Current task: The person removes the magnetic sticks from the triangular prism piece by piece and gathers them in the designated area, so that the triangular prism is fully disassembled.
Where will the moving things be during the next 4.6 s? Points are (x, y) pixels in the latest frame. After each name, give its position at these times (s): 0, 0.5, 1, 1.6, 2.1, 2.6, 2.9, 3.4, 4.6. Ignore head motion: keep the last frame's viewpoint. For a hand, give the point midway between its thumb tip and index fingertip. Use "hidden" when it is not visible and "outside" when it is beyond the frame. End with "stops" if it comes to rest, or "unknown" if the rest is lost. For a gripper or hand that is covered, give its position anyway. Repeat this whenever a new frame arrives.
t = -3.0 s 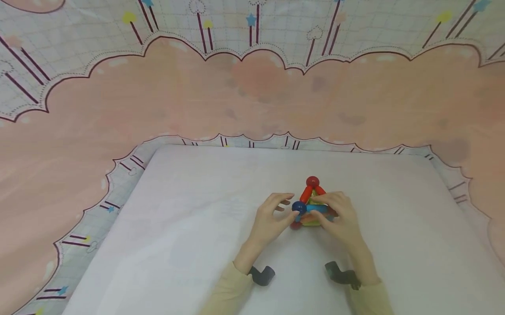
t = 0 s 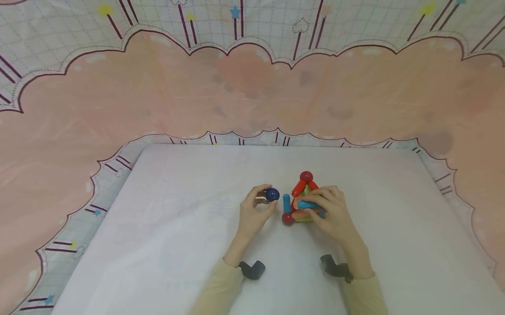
dark blue magnetic ball: (272, 194) (262, 176) (258, 163) (259, 161) (260, 163) stops
left hand: (269, 194) (258, 175) (254, 163) (254, 162) (254, 162) (251, 159) (250, 159) (253, 157) (303, 199)
right hand: (299, 205) (309, 205) (314, 203) (314, 203) (314, 202) (315, 202) (315, 200) (317, 201) (319, 202)

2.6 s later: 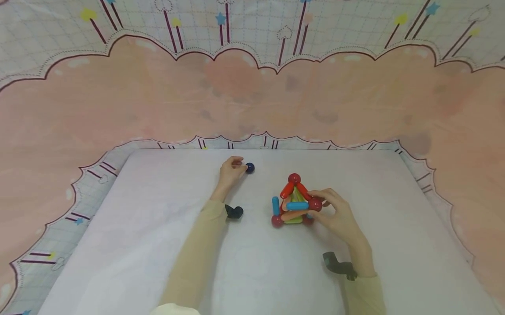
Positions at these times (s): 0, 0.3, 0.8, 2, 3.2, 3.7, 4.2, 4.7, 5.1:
blue magnetic stick: (297, 207) (297, 207) (297, 207) (298, 205) (302, 208) (301, 208) (285, 196) (256, 181) (246, 178)
left hand: (240, 163) (239, 162) (241, 161) (291, 201) (305, 207) (304, 208) (287, 196) (255, 181) (242, 177)

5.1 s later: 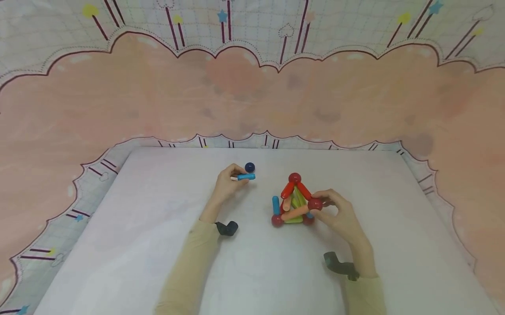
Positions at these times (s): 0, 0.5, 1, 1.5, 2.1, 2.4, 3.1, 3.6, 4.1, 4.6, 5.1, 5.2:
red magnetic stick: (288, 190) (288, 190) (288, 190) (288, 190) (288, 190) (288, 190) (288, 189) (284, 185) (284, 184) (283, 184) (277, 184) (273, 184)
left hand: (242, 176) (242, 180) (243, 179) (244, 178) (256, 172) (273, 178) (288, 185) (286, 182) (285, 182) (283, 182) (279, 183) (273, 182)
right hand: (306, 204) (306, 203) (306, 203) (306, 203) (306, 202) (306, 202) (306, 202) (307, 202) (293, 174) (288, 176) stops

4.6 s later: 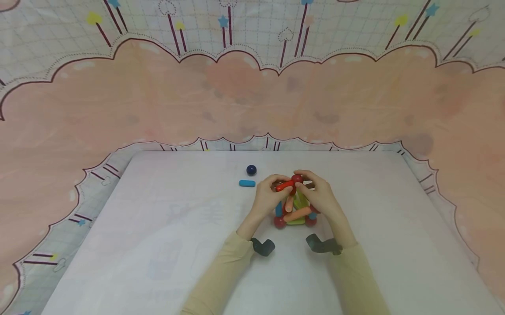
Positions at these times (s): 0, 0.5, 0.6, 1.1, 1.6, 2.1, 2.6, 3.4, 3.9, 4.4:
red magnetic stick: (285, 186) (279, 186) (275, 186) (255, 185) (248, 186) stops
left hand: (285, 183) (281, 184) (275, 184) (251, 184) (241, 186) (237, 189) (235, 187) (261, 198) (276, 207) (274, 210)
right hand: (290, 178) (290, 177) (290, 177) (290, 178) (290, 178) (292, 179) (298, 185) (303, 199) (307, 202) (307, 201)

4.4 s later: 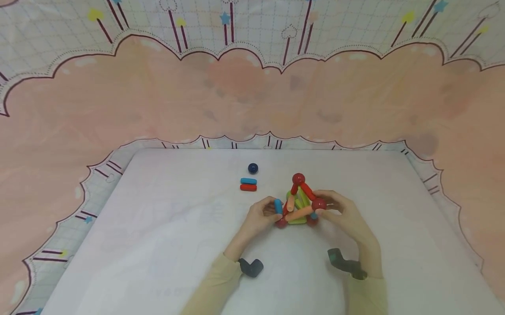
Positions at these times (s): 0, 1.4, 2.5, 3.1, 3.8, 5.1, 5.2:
blue magnetic stick: (279, 207) (247, 194) stops
red magnetic ball: (298, 179) (298, 179) (298, 179) (294, 179) (286, 180) stops
left hand: (277, 210) (241, 193) (236, 192) (243, 184) (284, 179) (283, 182) (283, 183)
right hand: (310, 201) (310, 201) (309, 202) (312, 193) (297, 182) (286, 183) (286, 183)

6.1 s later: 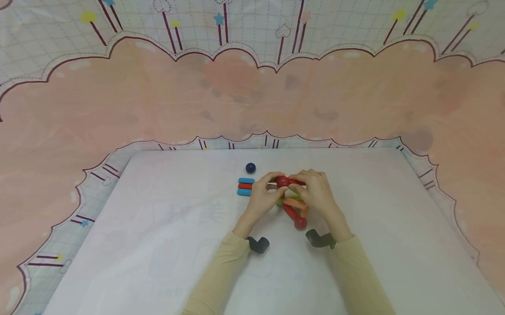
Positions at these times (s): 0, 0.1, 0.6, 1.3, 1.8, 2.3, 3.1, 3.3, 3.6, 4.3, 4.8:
red magnetic ball: (282, 181) (282, 181) (279, 180) (251, 171) (235, 165) (239, 167) stops
left hand: (281, 181) (281, 181) (276, 179) (247, 170) (231, 164) (235, 167) (234, 162) (232, 155) (247, 154) (297, 179) (303, 183)
right hand: (284, 182) (284, 183) (285, 183) (303, 179) (305, 180) stops

